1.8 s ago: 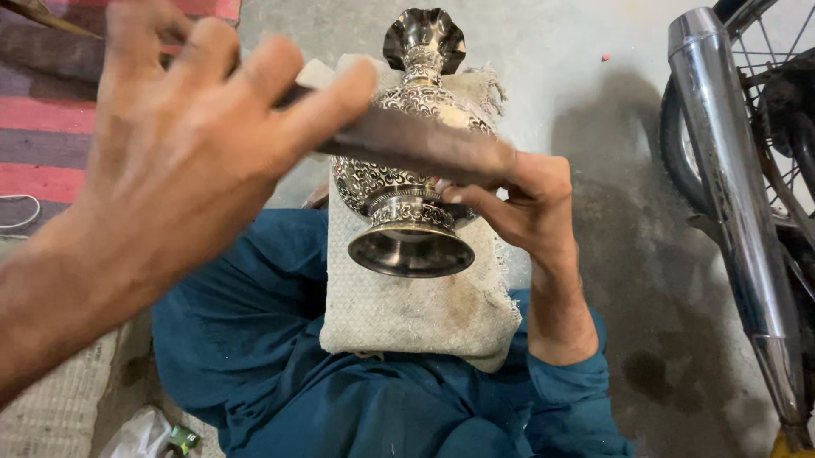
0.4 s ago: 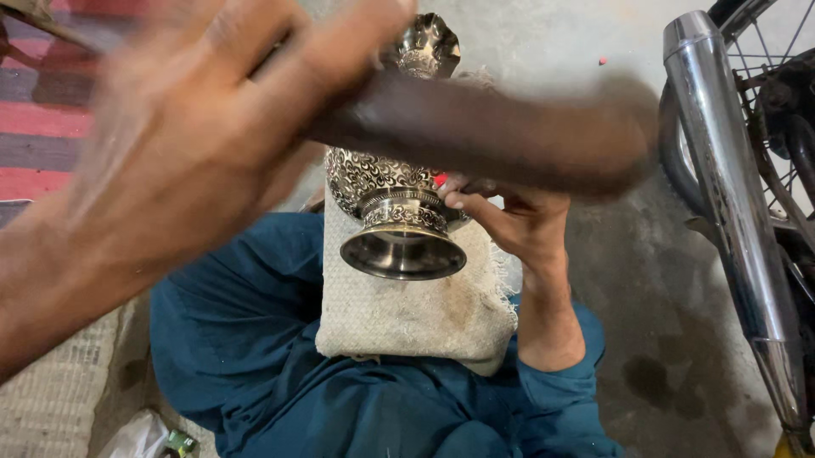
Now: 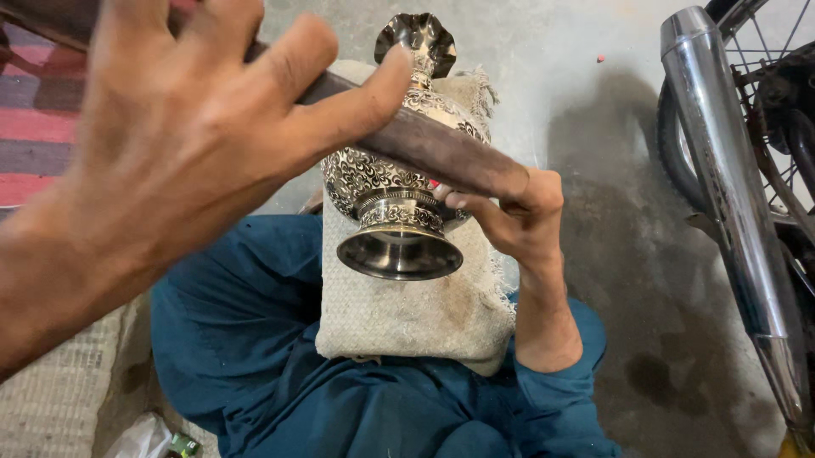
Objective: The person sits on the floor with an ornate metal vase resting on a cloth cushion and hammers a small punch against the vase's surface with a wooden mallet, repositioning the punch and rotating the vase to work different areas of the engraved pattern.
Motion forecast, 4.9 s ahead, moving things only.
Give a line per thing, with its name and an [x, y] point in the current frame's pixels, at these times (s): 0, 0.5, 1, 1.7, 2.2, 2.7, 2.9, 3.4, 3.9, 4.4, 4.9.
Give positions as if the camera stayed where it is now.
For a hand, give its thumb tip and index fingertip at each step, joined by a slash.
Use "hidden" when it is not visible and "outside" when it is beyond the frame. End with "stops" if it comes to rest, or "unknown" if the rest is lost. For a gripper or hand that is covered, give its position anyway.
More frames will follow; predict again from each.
dark wooden mallet stick: [287, 89] [228, 147] [268, 250] [218, 161] [241, 155] [220, 143] [233, 155] [290, 316] [274, 328] [257, 340] [299, 294]
small metal punch: hidden [539, 172] [450, 173] [433, 168] [427, 173] [417, 167] [532, 153] [458, 285] [464, 274] [451, 219] [431, 137]
left hand: [314, 95]/[387, 57] [233, 190]/[247, 97] [283, 287]/[268, 250] [252, 198]/[236, 101] [276, 191]/[262, 92] [232, 132]/[278, 70] [233, 206]/[227, 131] [317, 285]/[310, 227] [349, 242]/[357, 205] [360, 260]/[356, 215] [313, 316]/[304, 295]
right hand: [457, 199]/[457, 183] [534, 176]/[537, 160] [437, 180]/[438, 159] [421, 175]/[419, 160] [414, 179]/[417, 165] [417, 182]/[415, 163] [510, 158]/[516, 144] [443, 277]/[437, 270] [441, 251]/[442, 250] [509, 208]/[515, 221] [437, 158]/[425, 138]

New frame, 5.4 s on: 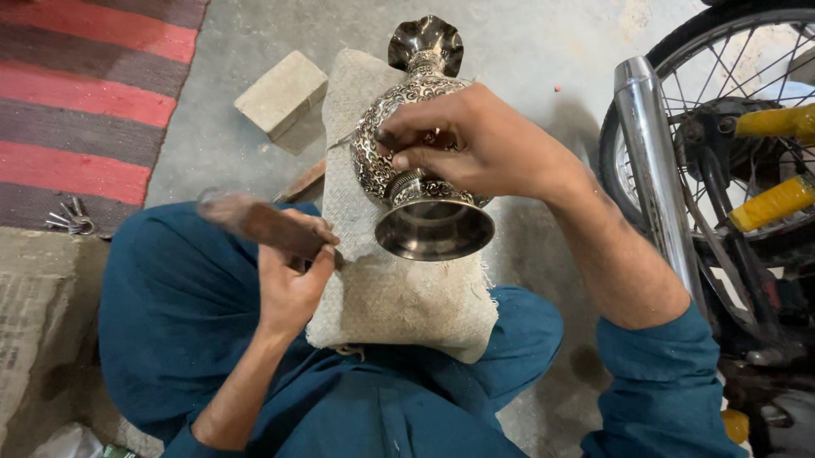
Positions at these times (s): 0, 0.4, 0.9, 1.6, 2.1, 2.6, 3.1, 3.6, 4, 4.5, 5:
dark wooden mallet stick: [283, 234] [286, 214] [273, 193] [275, 165] [265, 154] [255, 151] [252, 157] [287, 157] [238, 132] [243, 136] [251, 130]
small metal punch: [388, 142] [391, 142] [387, 140] [398, 137] [389, 137] [391, 134] [390, 140] [394, 138] [397, 137] [404, 138] [408, 135]
left hand: [330, 249]/[305, 224] [313, 253]/[290, 216] [285, 230]/[253, 163] [281, 203]/[267, 118] [278, 191]/[265, 111] [270, 188]/[236, 105] [275, 187]/[240, 114] [278, 182]/[248, 103] [277, 179]/[234, 89] [276, 174]/[266, 104] [281, 171]/[270, 97]
right hand: [400, 168]/[384, 138] [407, 163]/[391, 133] [408, 163]/[387, 129] [410, 165]/[389, 144] [408, 167]/[394, 149] [406, 162]/[389, 129] [408, 165]/[388, 138] [409, 166]/[391, 132] [411, 162]/[396, 132] [411, 164]/[400, 138] [415, 163]/[404, 132]

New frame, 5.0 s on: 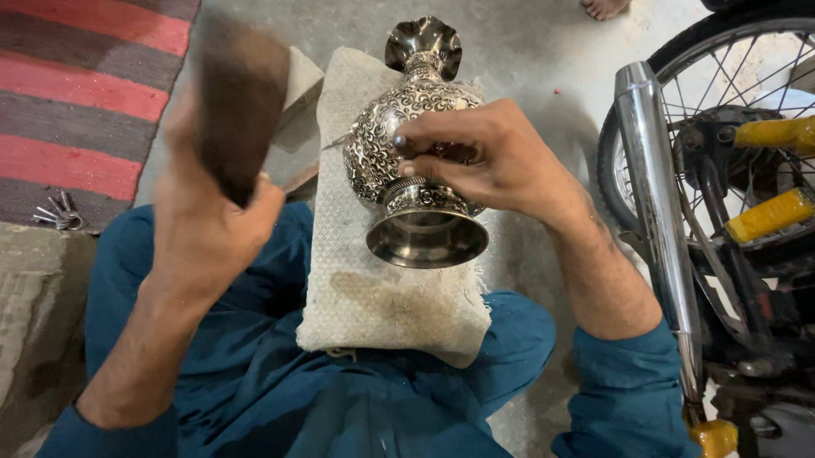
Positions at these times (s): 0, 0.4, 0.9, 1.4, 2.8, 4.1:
dark wooden mallet stick: [236, 140] [261, 142] [246, 130] [250, 124] [275, 105] [300, 117]
small metal punch: [401, 144] [403, 138] [409, 139] [416, 137] [441, 138] [455, 146]
left hand: [270, 177]/[257, 104] [271, 177]/[255, 86] [274, 167]/[257, 78] [269, 162]/[267, 74] [270, 130]/[316, 61] [284, 129]/[328, 66]
right hand: [408, 172]/[397, 141] [411, 167]/[398, 136] [416, 166]/[403, 138] [423, 163]/[415, 137] [439, 160]/[430, 135] [444, 168]/[444, 148]

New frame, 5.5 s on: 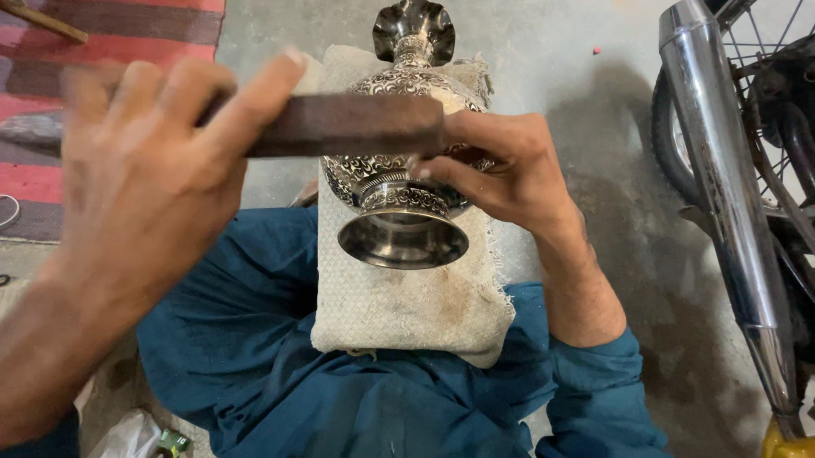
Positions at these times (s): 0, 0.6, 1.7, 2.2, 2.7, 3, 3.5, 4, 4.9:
dark wooden mallet stick: [242, 127] [266, 111] [270, 109] [282, 104] [219, 134] [281, 277] [265, 298] [243, 326] [270, 276]
small metal punch: hidden [437, 145] hidden hidden [564, 134] [515, 229] [457, 263] [476, 244] [481, 144]
left hand: [229, 118]/[277, 64] [243, 126]/[275, 45] [222, 97]/[295, 53] [229, 97]/[297, 51] [209, 195]/[194, 105] [284, 305]/[282, 256] [359, 228]/[392, 182] [358, 242]/[356, 199] [286, 308]/[276, 276]
right hand: [424, 164]/[419, 139] [427, 161]/[422, 144] [438, 165]/[433, 149] [437, 168]/[436, 152] [555, 133]/[555, 124] [515, 224]/[512, 220] [436, 243]/[437, 244] [455, 214]/[464, 227] [480, 155]/[473, 128]

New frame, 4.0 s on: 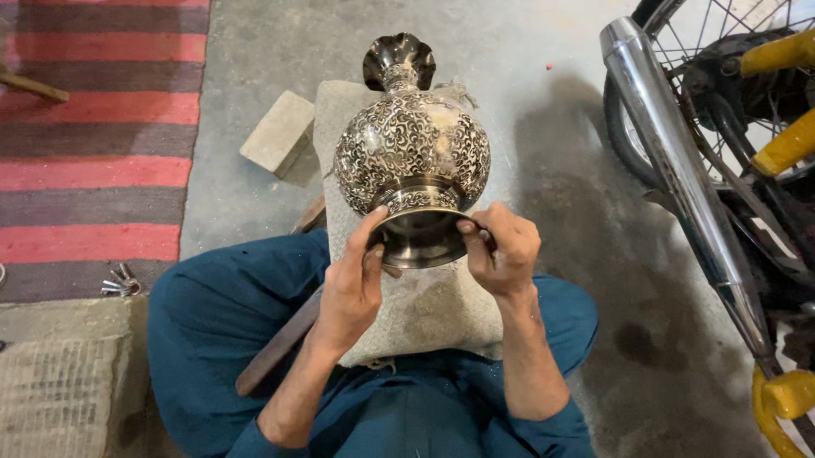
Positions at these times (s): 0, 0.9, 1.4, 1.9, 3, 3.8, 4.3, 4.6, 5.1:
dark wooden mallet stick: [287, 338] [289, 298] [290, 246] [282, 247] [243, 215] [262, 213] [249, 208] [249, 209] [263, 196]
small metal punch: [485, 237] [485, 147] [347, 167] [353, 167] [355, 168] [360, 166] [360, 166] [361, 167] [363, 156]
left hand: [379, 249]/[376, 209] [307, 328]/[292, 299] [342, 259]/[316, 234] [314, 269]/[277, 231] [278, 242]/[231, 180] [277, 237]/[230, 177] [272, 232]/[240, 177] [275, 230]/[237, 175] [274, 224]/[234, 162]
right hand: [463, 214]/[473, 224] [485, 157]/[476, 135] [368, 188]/[342, 165] [373, 183]/[346, 157] [377, 187]/[356, 168] [381, 184]/[355, 161] [380, 183]/[362, 167] [380, 184]/[355, 163] [381, 181]/[360, 159]

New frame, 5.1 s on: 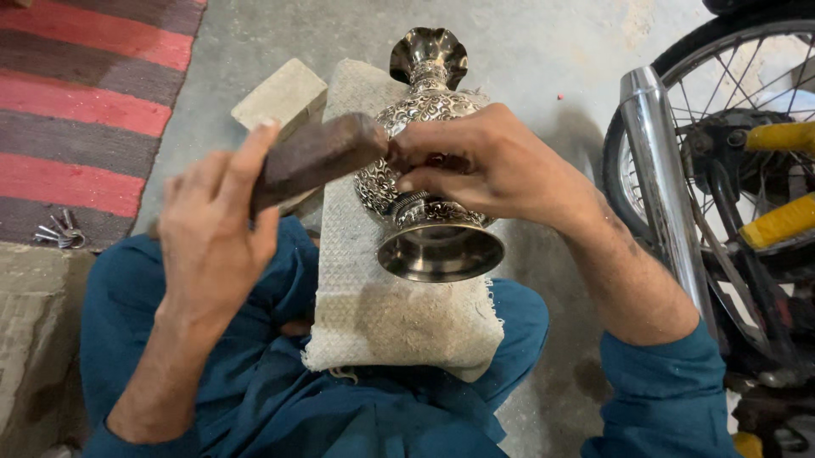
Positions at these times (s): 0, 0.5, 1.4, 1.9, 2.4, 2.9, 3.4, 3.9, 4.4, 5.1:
dark wooden mallet stick: [274, 176] [274, 169] [291, 171] [288, 161] [281, 155] [282, 152] [284, 141] [290, 131] [297, 127] [306, 124]
small metal punch: [393, 153] [397, 151] [416, 157] [418, 155] [422, 151] [429, 153] [439, 154] [449, 154] [455, 154] [462, 160]
left hand: [271, 206]/[242, 127] [266, 199]/[246, 124] [274, 196]/[267, 123] [277, 190]/[268, 112] [272, 181]/[265, 101] [267, 175]/[288, 100] [272, 167]/[281, 86] [283, 159]/[315, 68] [305, 151]/[330, 64] [298, 134]/[352, 65]
right hand: [407, 184]/[390, 155] [409, 183]/[398, 162] [420, 184]/[405, 156] [423, 180]/[411, 154] [431, 179]/[420, 154] [436, 181]/[423, 153] [442, 181]/[432, 152] [446, 179]/[439, 157] [452, 179]/[447, 158] [455, 182]/[453, 159]

